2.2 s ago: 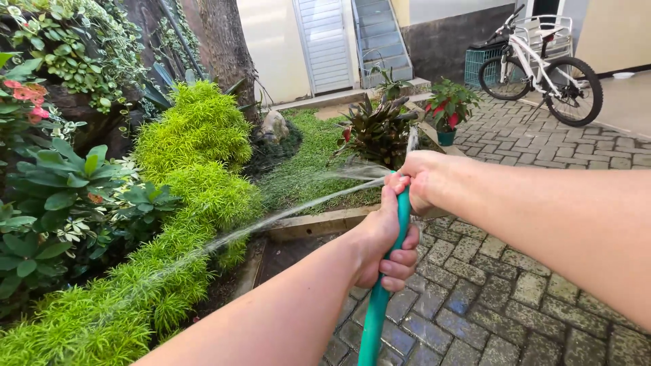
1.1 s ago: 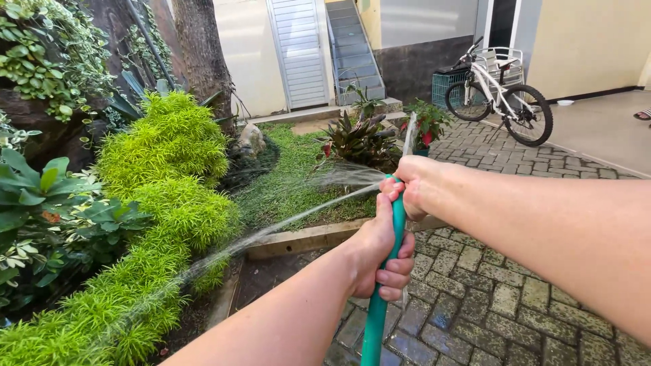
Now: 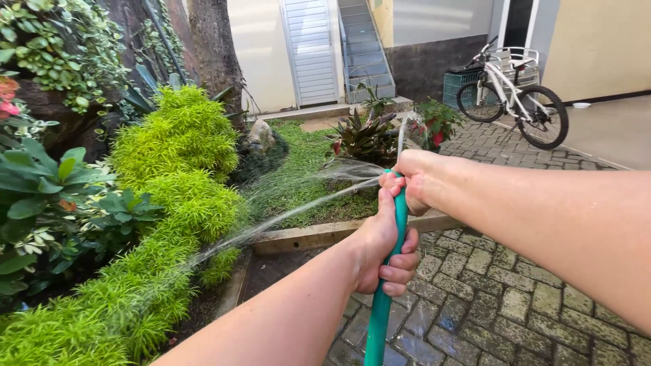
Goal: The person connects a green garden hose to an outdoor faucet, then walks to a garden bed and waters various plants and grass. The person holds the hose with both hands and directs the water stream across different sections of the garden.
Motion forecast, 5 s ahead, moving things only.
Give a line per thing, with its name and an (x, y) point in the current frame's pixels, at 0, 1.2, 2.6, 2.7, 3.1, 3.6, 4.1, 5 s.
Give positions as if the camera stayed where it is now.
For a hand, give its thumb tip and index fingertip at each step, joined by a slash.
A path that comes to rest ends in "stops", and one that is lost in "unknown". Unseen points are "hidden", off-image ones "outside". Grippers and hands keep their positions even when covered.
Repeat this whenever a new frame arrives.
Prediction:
green garden hose: (384, 285) (286, 295) (321, 199) (318, 197) (274, 224) (224, 225) (249, 187) (261, 166)
left hand: (380, 182)/(409, 246) (264, 196)/(284, 262) (306, 154)/(334, 192) (301, 155)/(331, 192) (248, 167)/(289, 210) (204, 153)/(241, 202) (234, 121)/(264, 169) (249, 107)/(273, 155)
right hand: (394, 171)/(385, 174) (286, 199)/(285, 190) (288, 164)/(292, 160) (283, 167)/(288, 161) (225, 183)/(223, 181) (191, 160)/(185, 154) (225, 126)/(218, 122) (242, 112)/(238, 107)

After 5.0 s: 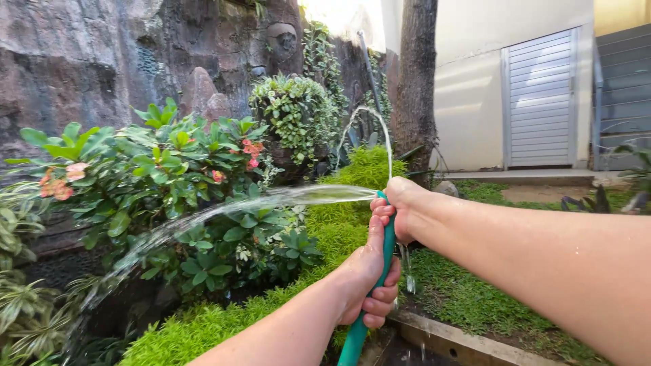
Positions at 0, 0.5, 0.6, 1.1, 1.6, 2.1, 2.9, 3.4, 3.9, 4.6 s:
green garden hose: (380, 282) (454, 308) (466, 317) (488, 314) (494, 301) (500, 316) (513, 326) (497, 317) (487, 317) (600, 309)
left hand: (374, 208)/(388, 280) (455, 230)/(465, 307) (466, 236)/(478, 316) (477, 228)/(502, 309) (488, 223)/(507, 302) (490, 240)/(515, 319) (494, 248)/(529, 330) (496, 279)/(515, 312) (493, 274)/(501, 312) (615, 244)/(620, 304)
right hand: (385, 202)/(379, 197) (461, 230)/(456, 228) (474, 237)/(468, 236) (481, 222)/(481, 220) (493, 220)/(487, 216) (497, 234)/(492, 232) (512, 242)/(509, 237) (491, 232)/(484, 224) (483, 246)/(479, 236) (622, 219)/(604, 212)

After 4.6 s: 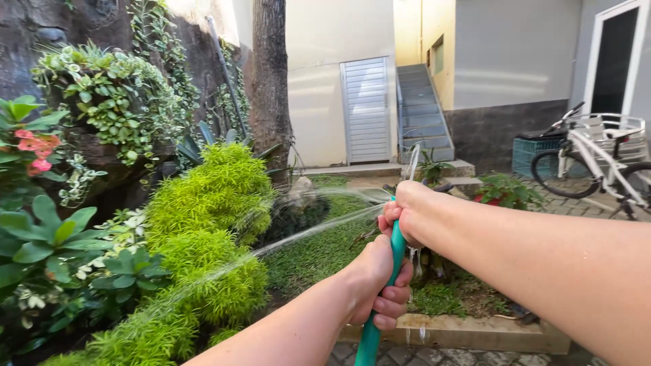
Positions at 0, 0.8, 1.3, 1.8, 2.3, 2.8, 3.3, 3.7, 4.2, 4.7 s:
green garden hose: (391, 283) (383, 287) (368, 290) (323, 346) outside outside outside (187, 325) (198, 286) outside
left hand: (395, 228)/(398, 279) (388, 239)/(389, 282) (368, 244)/(372, 288) (316, 298)/(321, 354) outside outside outside (194, 263)/(205, 304) (205, 194)/(218, 238) outside
right hand: (402, 206)/(391, 201) (396, 202)/(385, 198) (378, 212)/(367, 208) (333, 272)/(321, 267) (232, 338)/(219, 337) outside (120, 347)/(108, 346) (227, 211)/(217, 212) (219, 164)/(208, 164) (21, 141)/outside

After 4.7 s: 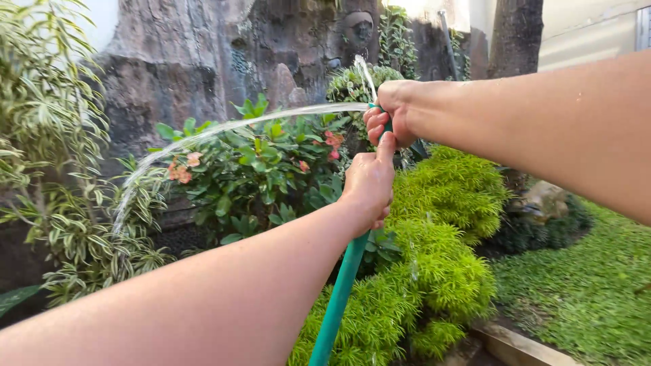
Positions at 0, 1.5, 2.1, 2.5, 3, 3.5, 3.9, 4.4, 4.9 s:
green garden hose: (357, 242) (186, 281) outside outside outside outside outside outside (243, 365)
left hand: (387, 133)/(394, 182) (204, 178)/(209, 222) (65, 265)/(77, 316) (80, 281)/(93, 335) (61, 283)/(76, 330) (103, 286)/(110, 335) (123, 291)/(134, 340) (166, 292)/(175, 344) (258, 289)/(251, 338)
right hand: (376, 135)/(367, 139) (219, 153)/(204, 153) (144, 241)/(135, 238) (139, 243)/(137, 241) (117, 248)/(103, 257) (156, 253)/(143, 262) (164, 256)/(151, 265) (210, 261)/(199, 268) (284, 267)/(273, 266)

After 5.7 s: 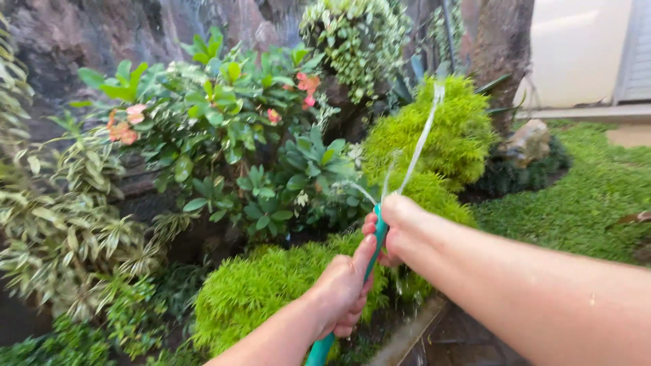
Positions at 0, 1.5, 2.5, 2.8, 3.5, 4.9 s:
green garden hose: (361, 285) (259, 326) outside outside outside (633, 354)
left hand: (371, 232)/(363, 287) (244, 304)/outside (500, 344)/outside (558, 338)/outside outside (614, 292)/outside
right hand: (386, 214)/(371, 213) (284, 272)/(280, 263) (540, 311)/(529, 295) (595, 315)/(585, 287) outside outside/(637, 267)

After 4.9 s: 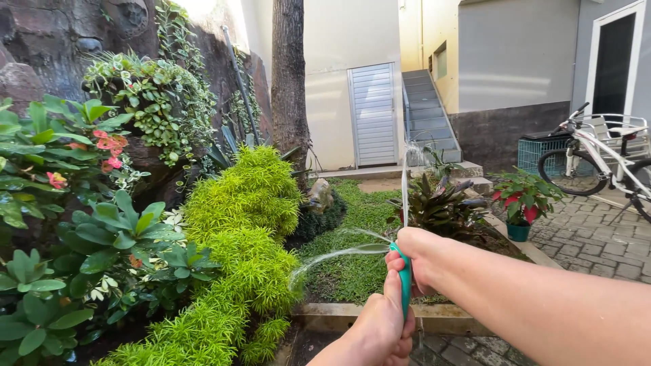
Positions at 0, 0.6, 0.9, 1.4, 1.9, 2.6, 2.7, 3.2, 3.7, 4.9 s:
green garden hose: (405, 300) (403, 294) (402, 296) (400, 294) (372, 305) outside outside (150, 356) (280, 327) outside
left hand: (389, 266)/(403, 328) (388, 261)/(398, 316) (387, 262)/(399, 318) (390, 278)/(398, 317) (359, 293)/(366, 328) outside outside (120, 317)/outside (263, 292)/(265, 349) (378, 348)/outside
right hand: (401, 254)/(393, 250) (405, 248)/(396, 245) (406, 249)/(397, 247) (406, 245)/(399, 240) (378, 256)/(370, 251) (119, 323)/(101, 319) (74, 345)/(57, 340) (175, 267)/(165, 259) (298, 260)/(290, 258) (396, 329)/(393, 320)

